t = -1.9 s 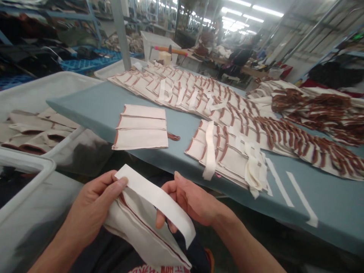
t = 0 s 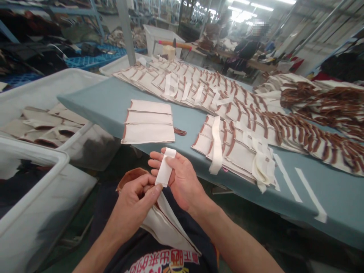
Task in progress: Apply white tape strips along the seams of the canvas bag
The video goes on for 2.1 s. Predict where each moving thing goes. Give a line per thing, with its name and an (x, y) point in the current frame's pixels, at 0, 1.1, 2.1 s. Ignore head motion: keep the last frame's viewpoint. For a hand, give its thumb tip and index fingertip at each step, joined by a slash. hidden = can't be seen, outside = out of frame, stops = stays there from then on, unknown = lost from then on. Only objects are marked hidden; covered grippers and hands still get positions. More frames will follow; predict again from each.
cream canvas bag with brown lining: (156, 215) (161, 217) (171, 189)
white tape strip: (166, 167) (160, 186) (191, 153)
left hand: (162, 184)/(158, 195) (160, 189)/(156, 200) (180, 176)/(174, 192)
right hand: (162, 155)/(162, 151) (166, 189)/(153, 190) (240, 83)/(238, 90)

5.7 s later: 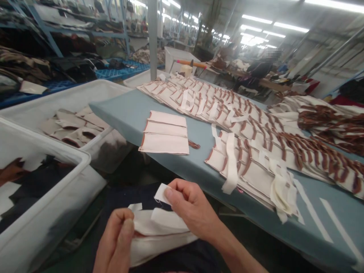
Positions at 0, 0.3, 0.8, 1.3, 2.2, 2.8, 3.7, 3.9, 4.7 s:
cream canvas bag with brown lining: hidden (162, 234) (150, 236) (147, 240) (144, 238) (143, 241) (173, 246) (173, 238) (170, 246)
white tape strip: (165, 209) (194, 220) (164, 233) (161, 234) (157, 234) (154, 241) outside outside outside
right hand: (161, 189)/(169, 204) (183, 197)/(187, 217) (159, 231)/(161, 244) (156, 230)/(158, 244) (150, 233)/(155, 245) (147, 232)/(157, 247) (166, 248)/(167, 212) (159, 258)/(185, 231) (167, 235)/(180, 235)

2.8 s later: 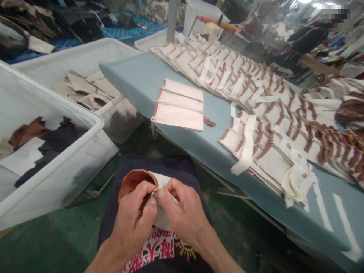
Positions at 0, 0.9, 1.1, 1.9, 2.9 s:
cream canvas bag with brown lining: (155, 197) (188, 204) (187, 198) (181, 205) (174, 206)
white tape strip: (164, 199) (213, 228) (202, 237) (182, 228) (183, 234)
left hand: (152, 193)/(159, 204) (180, 185)/(175, 205) (182, 193)/(176, 214) unknown
right hand: (158, 190)/(167, 204) (185, 203)/(186, 173) (175, 211)/(199, 193) (178, 196)/(191, 198) (177, 197)/(184, 208)

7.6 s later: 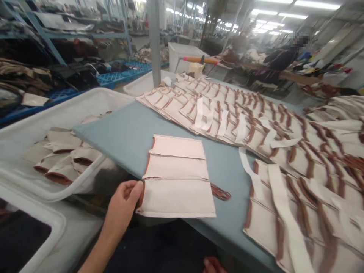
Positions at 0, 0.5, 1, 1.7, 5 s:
cream canvas bag with brown lining: (176, 176) (180, 261) hidden hidden outside
white tape strip: (250, 171) (250, 171) (250, 171) (250, 171) outside

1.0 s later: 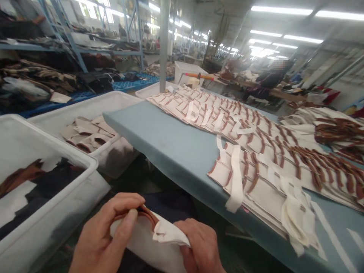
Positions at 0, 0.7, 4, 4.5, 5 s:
cream canvas bag with brown lining: (154, 239) (154, 231) (150, 217) (151, 247) (151, 266)
white tape strip: (222, 150) (222, 150) (192, 167) (171, 199) (162, 223)
right hand: (181, 242)/(173, 234) (166, 236)/(170, 236) (193, 151)/(191, 157) (175, 182)/(177, 185) (188, 211)/(192, 215)

